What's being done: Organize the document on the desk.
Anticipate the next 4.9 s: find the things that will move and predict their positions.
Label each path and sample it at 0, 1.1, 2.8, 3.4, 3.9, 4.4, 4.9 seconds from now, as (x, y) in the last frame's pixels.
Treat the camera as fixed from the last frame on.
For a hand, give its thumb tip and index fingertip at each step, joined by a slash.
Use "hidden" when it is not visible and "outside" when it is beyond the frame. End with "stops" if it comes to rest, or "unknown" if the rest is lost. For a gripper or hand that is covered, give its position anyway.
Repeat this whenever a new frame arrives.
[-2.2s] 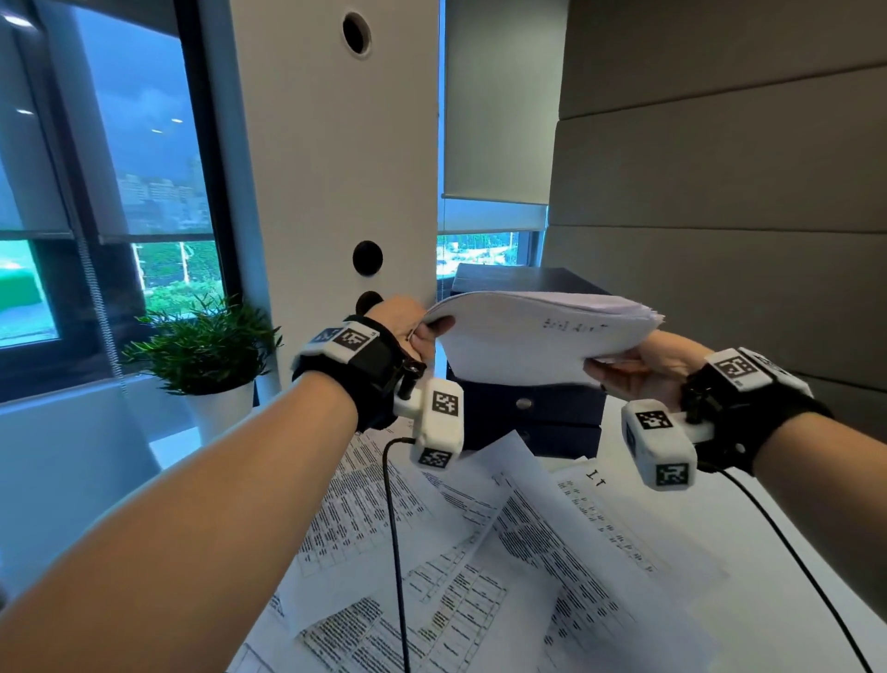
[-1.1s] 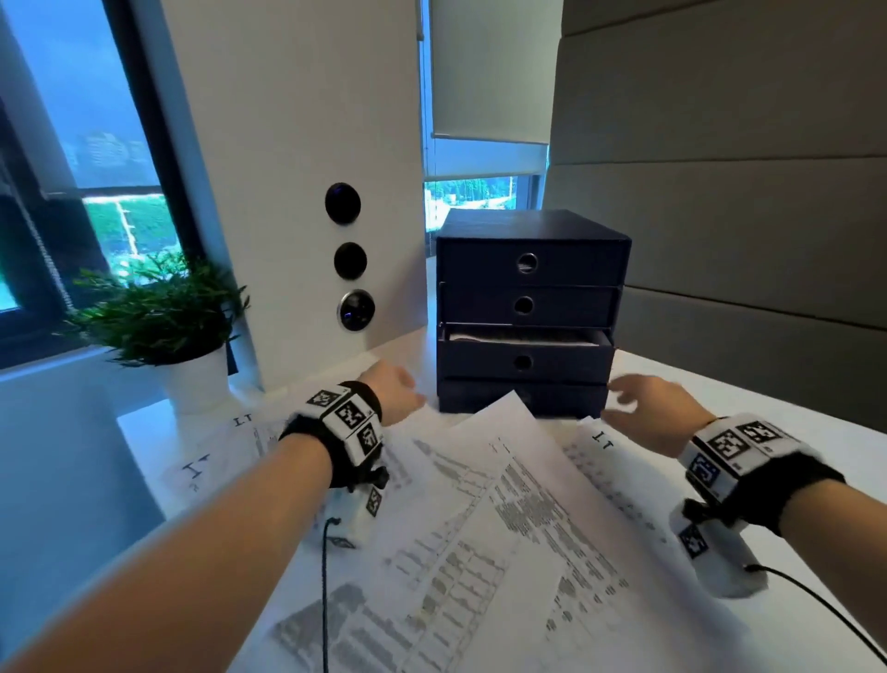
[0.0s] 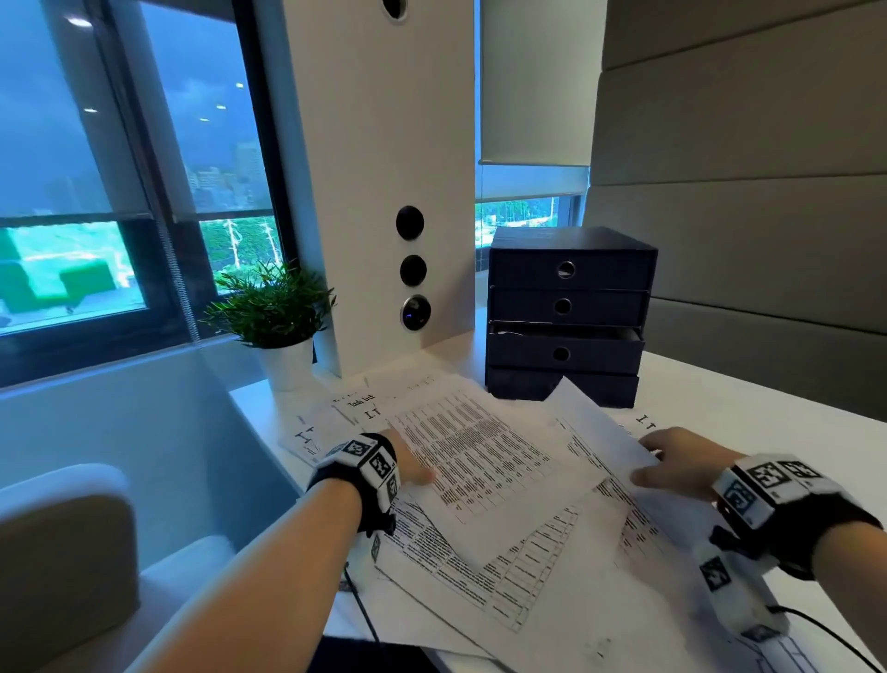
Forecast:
bundle of printed sheets with handwritten headings: (492, 472) (453, 458) (567, 373) (486, 394) (459, 465) (431, 465) (427, 457)
left hand: (438, 471)/(396, 443) (353, 463)/(337, 442) (370, 457)/(354, 442) (355, 387)/(356, 424) (379, 435)/(367, 450) (394, 446)/(356, 451) (373, 448)/(362, 447)
right hand: (627, 474)/(634, 454) (591, 481)/(596, 465) (712, 359)/(746, 358) (569, 409)/(587, 398) (567, 438)/(570, 427) (497, 426)/(494, 437) (519, 424)/(555, 396)

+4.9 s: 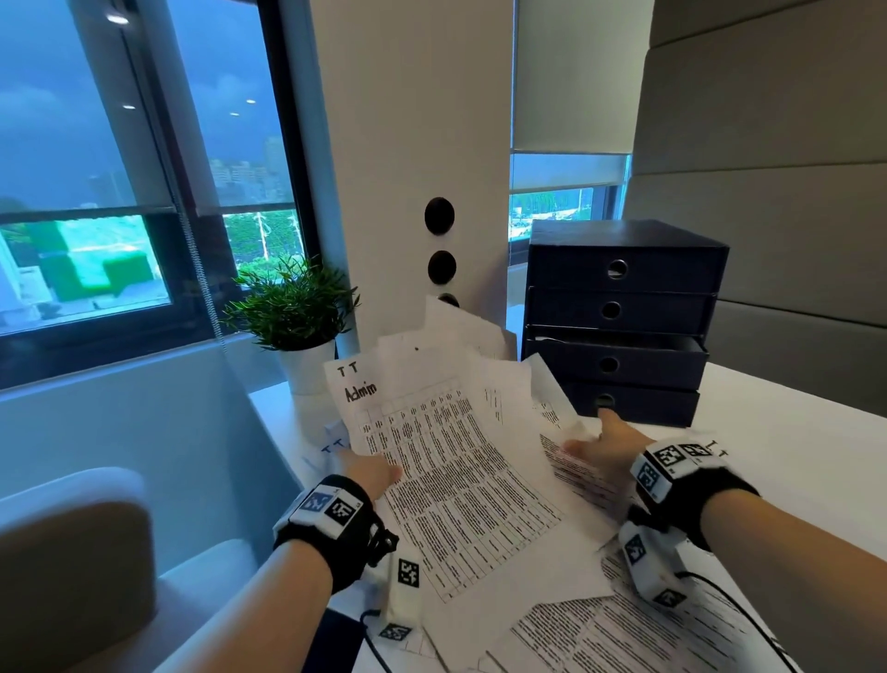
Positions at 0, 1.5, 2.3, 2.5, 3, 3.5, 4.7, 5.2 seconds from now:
bundle of printed sheets with handwritten headings: (457, 479) (483, 505) (450, 407) (463, 398) (471, 310) (496, 240) (532, 223) (515, 252)
left hand: (398, 466)/(385, 463) (429, 490)/(389, 472) (364, 411)/(357, 387) (384, 411)/(372, 387) (399, 331)/(380, 307) (431, 255)/(401, 251) (445, 237)/(410, 244) (431, 289)/(412, 297)
right hand: (562, 445)/(602, 412) (636, 504)/(631, 505) (644, 591)/(630, 488) (650, 642)/(631, 487) outside/(722, 529) (752, 649)/(703, 530) (680, 472)/(648, 418) (755, 409)/(747, 395)

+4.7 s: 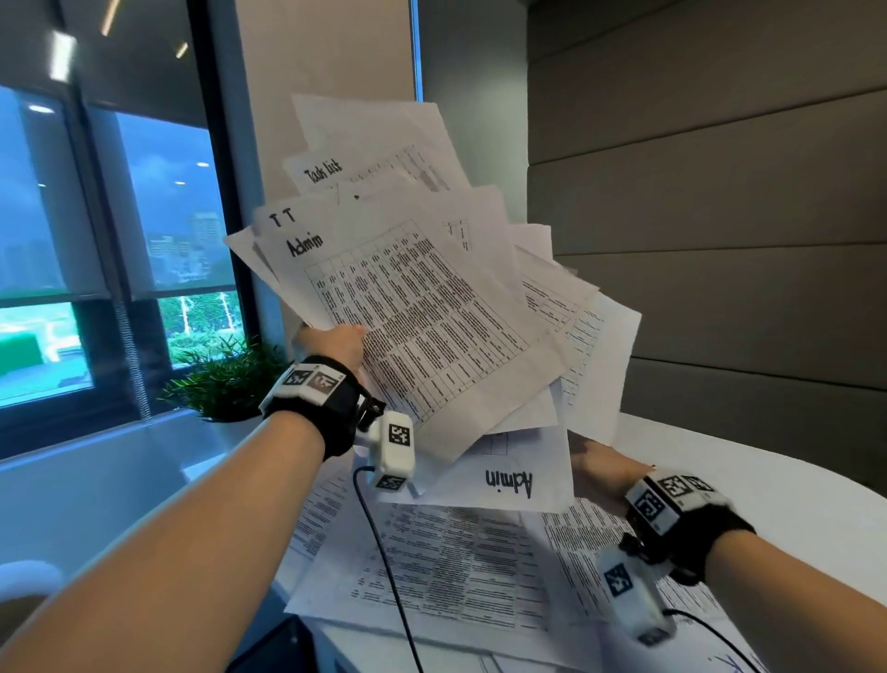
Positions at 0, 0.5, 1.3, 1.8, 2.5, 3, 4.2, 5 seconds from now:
bundle of printed sheets with handwritten headings: (423, 312) (416, 331) (430, 395) (432, 402) (422, 408) (451, 363) (493, 348) (402, 361)
left hand: (363, 323)/(338, 328) (356, 360)/(341, 367) (384, 377)/(349, 375) (387, 387)/(340, 379) (364, 387)/(345, 385) (392, 357)/(372, 346) (449, 348)/(427, 330) (353, 352)/(312, 372)
right hand: (528, 475)/(514, 443) (578, 429)/(576, 421) (617, 305)/(600, 307) (551, 237)/(553, 230) (522, 302)/(571, 258) (524, 316)/(517, 301) (537, 333)/(541, 336) (557, 484)/(539, 438)

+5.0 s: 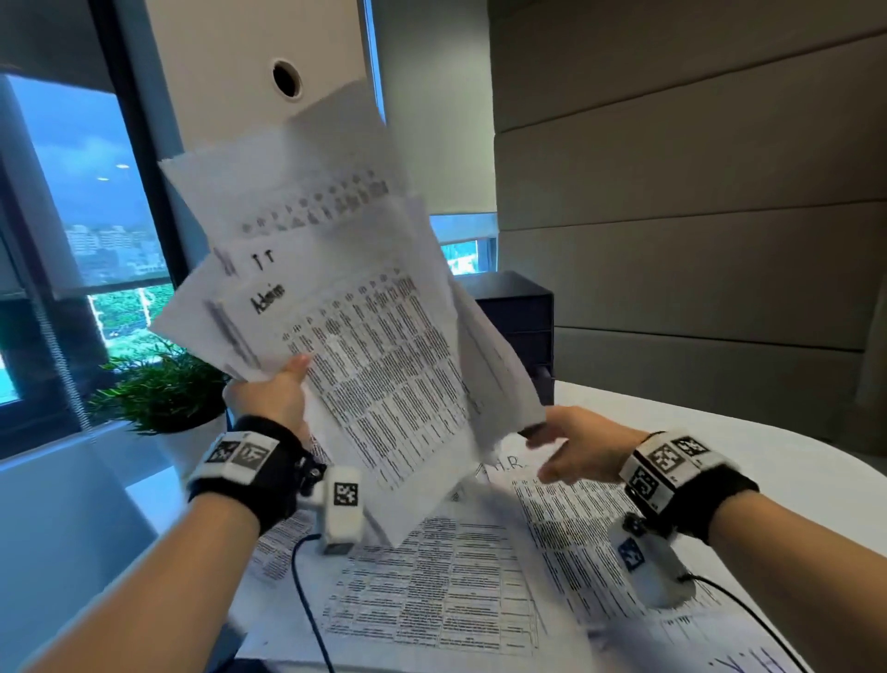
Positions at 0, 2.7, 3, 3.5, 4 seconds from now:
bundle of printed sheets with handwritten headings: (360, 354) (396, 442) (404, 450) (425, 474) (438, 401)
left hand: (301, 347)/(256, 372) (360, 446)/(351, 431) (353, 440)/(349, 427) (381, 440)/(365, 425) (371, 365)/(351, 342)
right hand: (539, 480)/(517, 429) (501, 470)/(500, 461) (508, 448)/(484, 424) (488, 456)/(473, 439) (508, 360)/(506, 331)

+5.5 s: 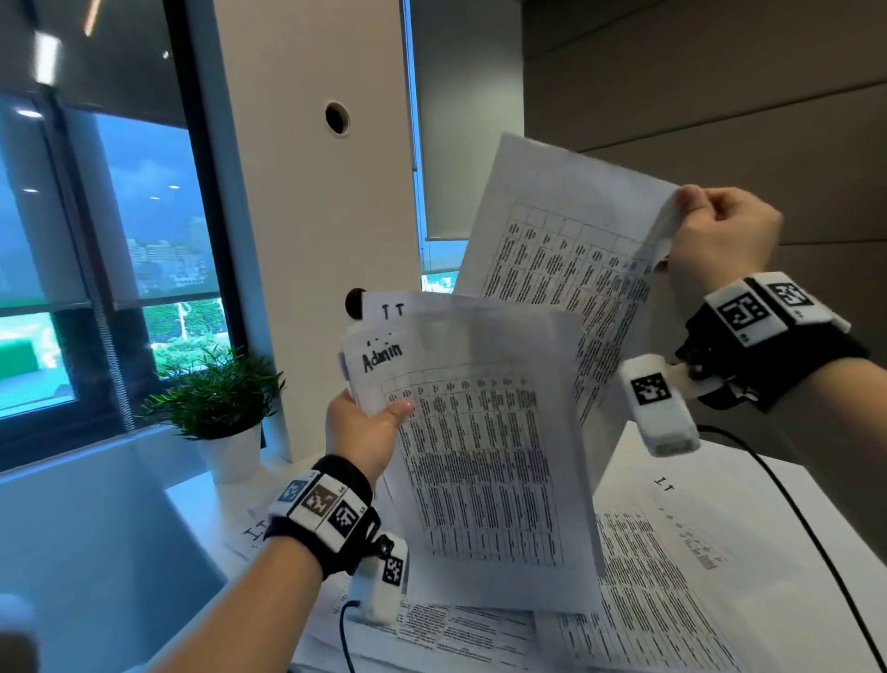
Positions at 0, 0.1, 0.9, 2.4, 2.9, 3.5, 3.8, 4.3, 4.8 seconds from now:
bundle of printed sheets with handwritten headings: (471, 458) (459, 451) (462, 464) (445, 442) (440, 436) (479, 449) (486, 451) (473, 421) (492, 383)
left hand: (410, 397)/(397, 381) (398, 394)/(383, 382) (402, 391)/(368, 392) (369, 385)/(346, 372) (363, 380)/(350, 362) (423, 403)/(408, 396) (443, 389)/(424, 373) (403, 371)/(376, 359) (389, 394)/(382, 400)
right hand: (688, 181)/(673, 196) (673, 209)/(664, 218) (593, 343)/(582, 223) (522, 376)/(521, 393) (532, 372)/(507, 381) (547, 384)/(532, 371) (553, 390)/(557, 371) (548, 391)/(571, 358) (589, 421)/(583, 402)

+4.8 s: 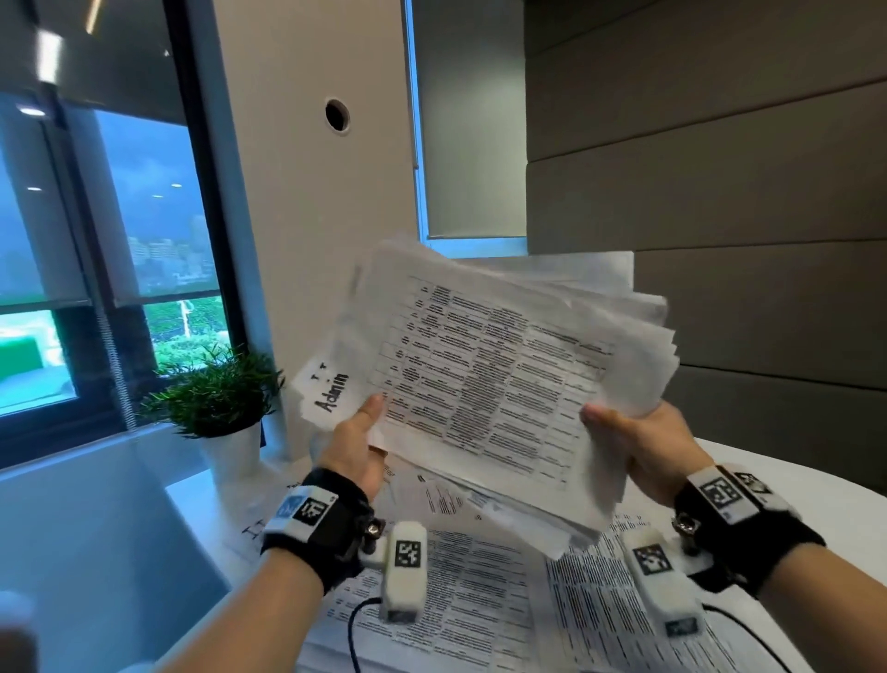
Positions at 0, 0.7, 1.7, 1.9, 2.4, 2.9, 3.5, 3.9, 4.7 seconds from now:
bundle of printed sheets with handwritten headings: (492, 382) (529, 479) (522, 485) (510, 487) (498, 381) (520, 458) (509, 446) (545, 509) (629, 595)
left hand: (388, 392)/(381, 398) (440, 433)/(396, 376) (422, 446)/(416, 416) (412, 440)/(386, 407) (447, 380)/(420, 350) (478, 403)/(462, 387) (463, 480)/(447, 472) (498, 518)/(497, 502) (568, 566)/(550, 558)
right hand: (590, 420)/(584, 401) (610, 422)/(652, 338) (536, 426)/(522, 399) (539, 412)/(541, 419) (573, 366)/(578, 362) (552, 395)/(555, 376) (561, 477)/(578, 452) (619, 499)/(618, 496) (703, 609)/(706, 604)

